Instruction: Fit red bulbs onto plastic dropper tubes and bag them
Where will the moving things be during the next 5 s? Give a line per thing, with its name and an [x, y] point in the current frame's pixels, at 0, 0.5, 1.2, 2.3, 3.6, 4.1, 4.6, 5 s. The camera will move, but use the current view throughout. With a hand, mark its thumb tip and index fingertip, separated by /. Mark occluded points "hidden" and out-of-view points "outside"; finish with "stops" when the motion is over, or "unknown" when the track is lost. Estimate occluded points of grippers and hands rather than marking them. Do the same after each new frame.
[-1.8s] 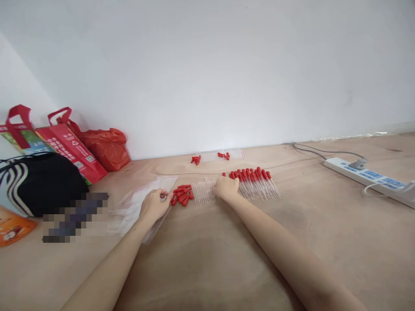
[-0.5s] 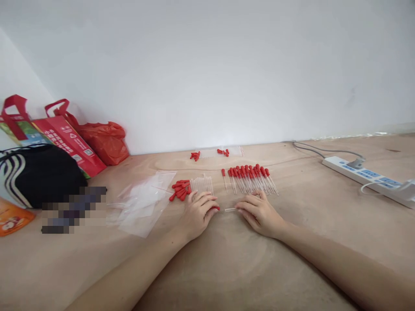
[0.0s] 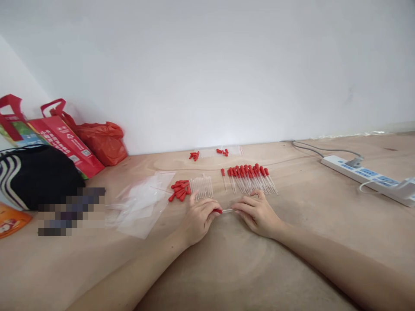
red rubber bulb: [218, 211] [217, 214] [217, 214] [226, 173] stops
clear dropper tube: [229, 211] [228, 213] [226, 213] [228, 182] hidden hidden hidden hidden
red rubber bulb: hidden hidden hidden hidden [202, 198] [219, 207] [221, 211] [222, 213]
clear dropper tube: hidden hidden hidden hidden [229, 186] [235, 204] [232, 210] [232, 213]
left hand: [217, 211]/[221, 213] [219, 214]/[220, 217] [219, 215]/[220, 217] [215, 221]/[220, 213] [198, 200]/[202, 196] [221, 209]/[220, 210] [223, 211]/[224, 214] [225, 214]/[225, 218]
right hand: [239, 211]/[232, 211] [236, 213]/[232, 215] [231, 215]/[229, 218] [226, 177]/[227, 179] [235, 189]/[231, 189] [243, 207]/[238, 207] [240, 210]/[234, 211] [240, 211]/[235, 213]

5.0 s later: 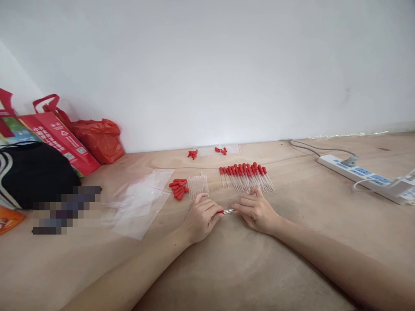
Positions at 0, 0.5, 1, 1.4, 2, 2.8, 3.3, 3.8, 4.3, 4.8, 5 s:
red rubber bulb: [220, 212] [220, 215] [220, 197] [228, 170] hidden hidden hidden hidden hidden hidden hidden
clear dropper tube: [230, 211] [229, 214] [233, 204] [232, 179] hidden hidden hidden hidden hidden hidden hidden
red rubber bulb: hidden hidden hidden hidden [186, 189] [182, 189] [217, 211] [217, 207] [219, 208] [220, 214] [219, 215]
clear dropper tube: hidden hidden hidden hidden hidden [209, 184] [240, 198] [233, 204] [229, 208] [228, 213] [227, 215]
left hand: [223, 212]/[223, 216] [224, 216]/[222, 219] [212, 206]/[214, 199] [216, 219]/[222, 210] [192, 191]/[188, 192] [187, 188]/[182, 191] [214, 212]/[213, 211] [220, 209]/[222, 209] [220, 209]/[223, 212] [221, 214]/[222, 218] [222, 216]/[222, 218]
right hand: [237, 210]/[233, 212] [233, 213]/[234, 218] [235, 202]/[233, 205] [231, 176]/[231, 174] [213, 182]/[216, 185] [210, 182]/[214, 188] [248, 202]/[239, 198] [241, 207]/[235, 208] [237, 212]/[231, 211] [236, 212]/[232, 215] [234, 213]/[234, 218]

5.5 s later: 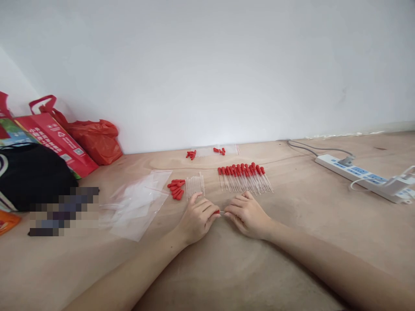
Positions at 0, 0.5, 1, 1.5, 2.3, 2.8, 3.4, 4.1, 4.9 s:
red rubber bulb: [217, 212] [232, 172] [227, 170] hidden hidden hidden hidden hidden hidden
clear dropper tube: [224, 213] [238, 182] [229, 179] hidden hidden hidden hidden hidden hidden
red rubber bulb: hidden hidden hidden [172, 185] [185, 184] [214, 214] [213, 206] [215, 211] [216, 216]
clear dropper tube: hidden hidden hidden [202, 186] [203, 181] [240, 192] [228, 206] [225, 210] [225, 216]
left hand: [219, 213]/[219, 216] [209, 211]/[208, 210] [208, 212]/[207, 212] [178, 184]/[176, 186] [183, 188]/[182, 187] [214, 222]/[217, 209] [215, 209]/[216, 209] [217, 213]/[217, 216] [219, 218]/[220, 221]
right hand: [228, 214]/[227, 217] [239, 183]/[236, 186] [227, 176]/[229, 175] [205, 183]/[209, 187] [204, 183]/[208, 187] [247, 199]/[236, 194] [236, 208]/[233, 209] [233, 210]/[231, 212] [230, 215]/[232, 221]

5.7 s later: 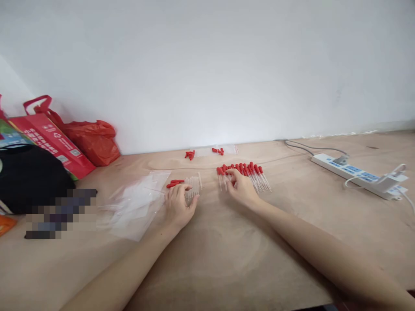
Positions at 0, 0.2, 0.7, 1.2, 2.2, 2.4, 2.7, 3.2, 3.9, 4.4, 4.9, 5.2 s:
clear dropper tube: [229, 180] [220, 177] hidden hidden [218, 182] [218, 182] [218, 182] [218, 182] [218, 182] [218, 182] hidden hidden
red rubber bulb: hidden hidden [167, 180] [176, 177] [207, 196] [212, 201] [212, 202] [212, 207] [214, 213] [211, 203] [221, 170] [206, 177]
clear dropper tube: hidden hidden hidden [199, 181] [229, 197] [228, 198] [223, 202] [222, 206] [223, 211] [222, 206] [225, 178] [214, 183]
left hand: [195, 195]/[191, 190] [185, 188]/[179, 185] [170, 181]/[169, 182] [182, 180]/[181, 179] [209, 200]/[213, 193] [213, 203]/[217, 204] [212, 205]/[215, 205] [215, 208]/[216, 212] [217, 213]/[219, 216] [213, 206]/[216, 192] [206, 200]/[206, 195] [207, 202]/[207, 201]
right hand: [229, 181]/[226, 174] [221, 176]/[219, 173] [217, 179]/[217, 180] [201, 181]/[203, 180] [237, 200]/[232, 200] [237, 201]/[231, 201] [235, 204]/[228, 203] [233, 207]/[225, 207] [228, 211]/[229, 217] [229, 209]/[223, 210] [223, 176]/[221, 173] [218, 176]/[222, 177]

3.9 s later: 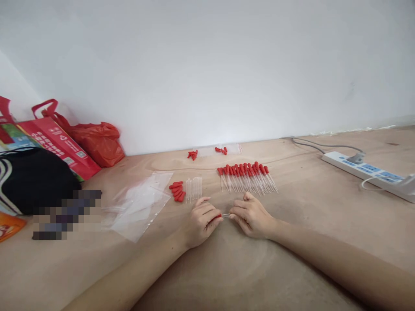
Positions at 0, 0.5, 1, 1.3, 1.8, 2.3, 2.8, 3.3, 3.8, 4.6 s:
red rubber bulb: [217, 217] [213, 207] [225, 170] [209, 178] [204, 183] [217, 172] stops
clear dropper tube: [226, 215] [225, 210] [228, 179] [217, 183] [210, 191] [215, 187] [220, 183] stops
red rubber bulb: hidden hidden hidden hidden hidden [169, 181] [171, 183] [195, 185] [218, 205] [221, 212]
clear dropper tube: hidden hidden hidden hidden hidden hidden [196, 190] [210, 180] [236, 199] [230, 211]
left hand: [221, 217]/[222, 219] [216, 209]/[219, 194] [209, 202]/[209, 197] [210, 204]/[210, 203] [199, 194]/[199, 192] [175, 181]/[175, 182] [177, 184]/[175, 186] [194, 186]/[194, 184] [220, 207]/[221, 207] [223, 214]/[223, 217]
right hand: [232, 214]/[233, 220] [233, 212]/[227, 213] [226, 177]/[225, 173] [222, 177]/[226, 177] [212, 190]/[219, 192] [218, 183]/[219, 184] [196, 189]/[200, 187] [215, 188]/[214, 190] [246, 202]/[240, 202] [241, 209]/[232, 210]

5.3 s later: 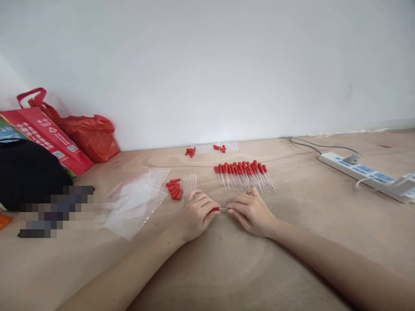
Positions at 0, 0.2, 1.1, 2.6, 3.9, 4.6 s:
red rubber bulb: [216, 209] [208, 193] hidden [213, 170] stops
clear dropper tube: [224, 208] [220, 202] hidden hidden [215, 182] [215, 182]
red rubber bulb: hidden hidden hidden [191, 185] [184, 166] [206, 206]
clear dropper tube: hidden hidden hidden [206, 184] [225, 199] [224, 203]
left hand: [219, 210]/[220, 212] [215, 198]/[210, 191] unknown
right hand: [233, 209]/[228, 211] [230, 210]/[224, 209] [240, 200]/[237, 204] [210, 187]/[211, 189] [236, 202]/[231, 202] [230, 204]/[232, 204]

